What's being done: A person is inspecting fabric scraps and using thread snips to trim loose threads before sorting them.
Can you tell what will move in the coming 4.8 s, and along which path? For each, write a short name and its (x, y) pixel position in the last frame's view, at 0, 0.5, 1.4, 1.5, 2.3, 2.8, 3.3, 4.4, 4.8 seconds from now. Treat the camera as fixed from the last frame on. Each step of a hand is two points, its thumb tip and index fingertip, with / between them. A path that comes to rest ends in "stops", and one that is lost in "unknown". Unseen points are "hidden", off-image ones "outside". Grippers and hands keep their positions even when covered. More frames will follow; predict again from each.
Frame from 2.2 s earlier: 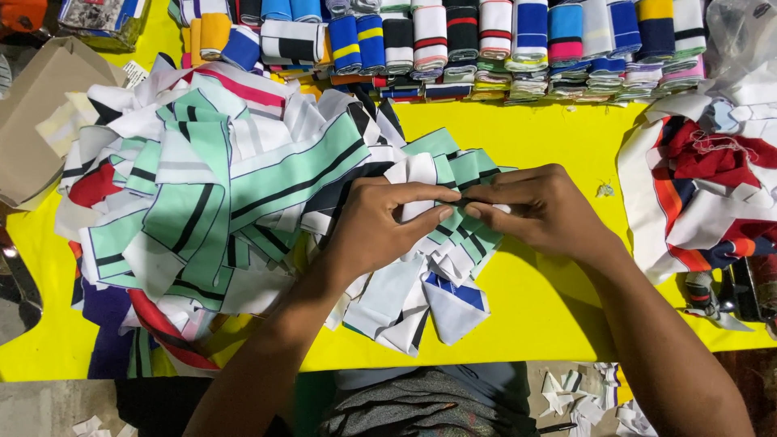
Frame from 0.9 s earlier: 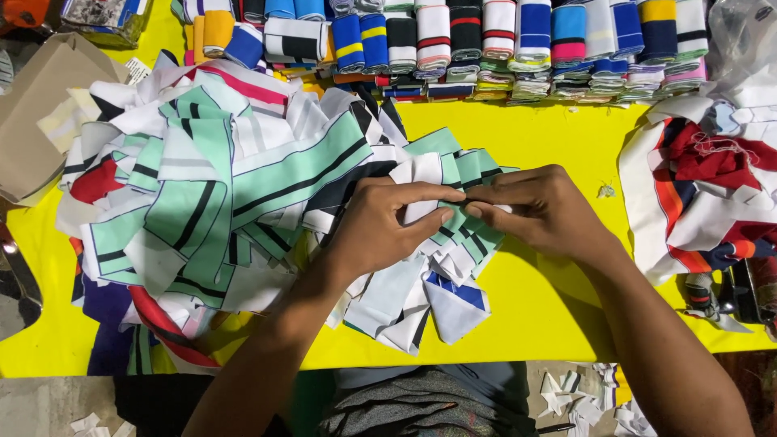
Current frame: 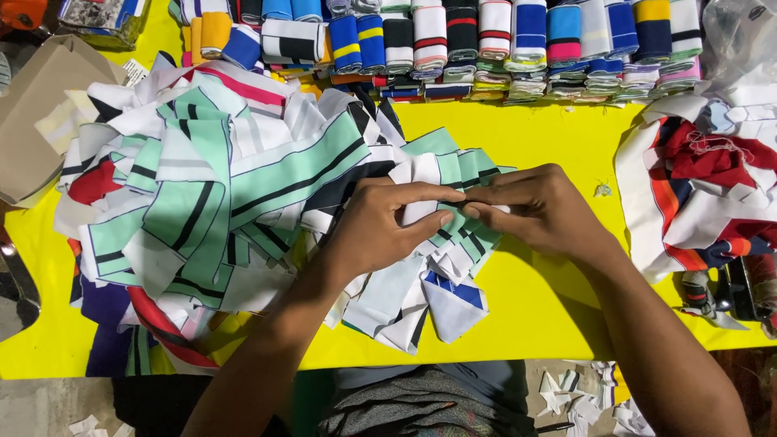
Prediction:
thread snips with white-wrapped handle: (494, 206) (492, 200) (507, 183) (512, 182) (489, 190) (491, 197) (491, 201) (493, 202) (491, 193)
mint green fabric strip with black stripe: (431, 183) (417, 186) (415, 195) (415, 195) (416, 196) (416, 199) (414, 199) (419, 196) (420, 186)
left hand: (446, 213)/(462, 196) (427, 197)/(454, 183) (439, 191)/(447, 178) (438, 193)/(447, 181) (437, 192)/(442, 176) (433, 187)/(444, 179) (436, 202)/(448, 190) (442, 206)/(450, 187) (452, 195)/(463, 176)
right hand: (470, 211)/(448, 195) (474, 203)/(451, 186) (499, 203)/(487, 180) (499, 196)/(492, 176) (482, 201)/(463, 185) (480, 203)/(462, 194) (476, 210)/(457, 197) (475, 204)/(454, 194) (463, 198)/(445, 184)

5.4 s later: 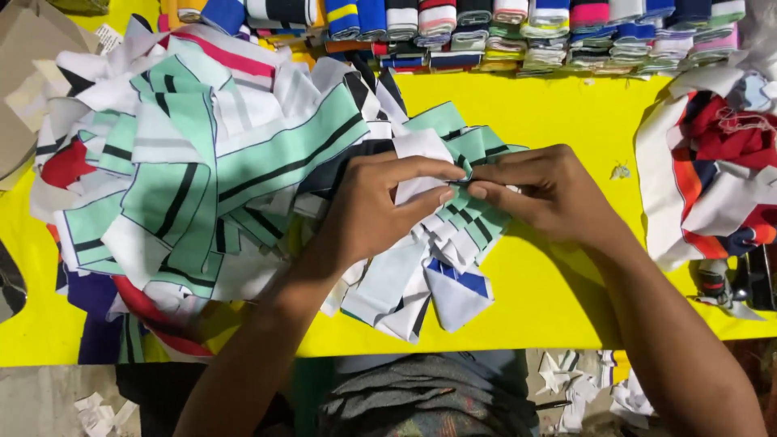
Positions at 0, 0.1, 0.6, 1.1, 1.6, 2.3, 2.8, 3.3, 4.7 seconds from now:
left hand: (453, 187)/(470, 170) (453, 188)/(469, 172) (450, 188)/(465, 172) (454, 187)/(468, 169) (454, 186)/(469, 169) (455, 187)/(469, 166) (457, 187)/(470, 166) (456, 186)/(469, 167) (446, 176)/(456, 159)

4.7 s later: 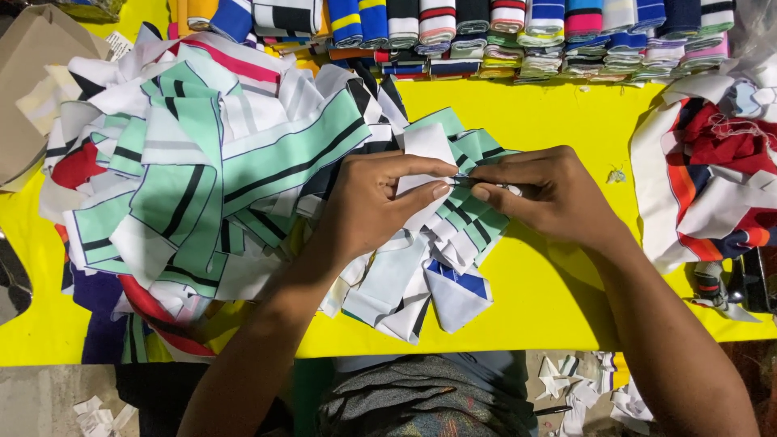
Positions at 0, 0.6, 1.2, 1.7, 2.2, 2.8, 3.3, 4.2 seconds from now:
mint green fabric strip with black stripe: (427, 181) (436, 178) (437, 178) (438, 179) (444, 179) (447, 180) stops
left hand: (446, 180)/(455, 163) (454, 187)/(464, 170) (459, 189)/(468, 169) (457, 190)/(468, 171) (462, 198)/(478, 170) (463, 201)/(484, 169) (461, 204)/(482, 163) (459, 213)/(478, 158)
right hand: (476, 189)/(455, 171) (476, 187)/(456, 170) (477, 189)/(458, 168) (479, 188)/(457, 172) (474, 191)/(451, 173) (473, 193)/(453, 184) (470, 195)/(447, 183) (463, 197)/(443, 186)

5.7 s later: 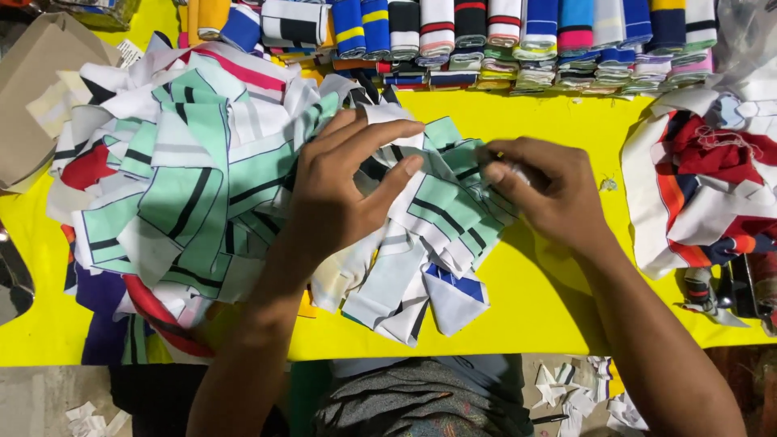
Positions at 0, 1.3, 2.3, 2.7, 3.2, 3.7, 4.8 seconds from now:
thread snips with white-wrapped handle: (515, 170) hidden (575, 206) (575, 206) (575, 206) hidden hidden
mint green fabric strip with black stripe: (444, 188) (527, 184) (541, 93) (478, 132) (406, 85) (471, 129) (523, 184)
left hand: (417, 160)/(427, 129) (374, 130)/(389, 79) (510, 246)/(543, 225) (497, 113)/(509, 167) outside outside (484, 249)/(421, 239)
right hand: (487, 168)/(477, 153) (589, 267)/(578, 207) (589, 118)/outside (527, 279)/(466, 220) (483, 230)/(491, 216) (627, 277)/(652, 301) (546, 208)/(577, 156)

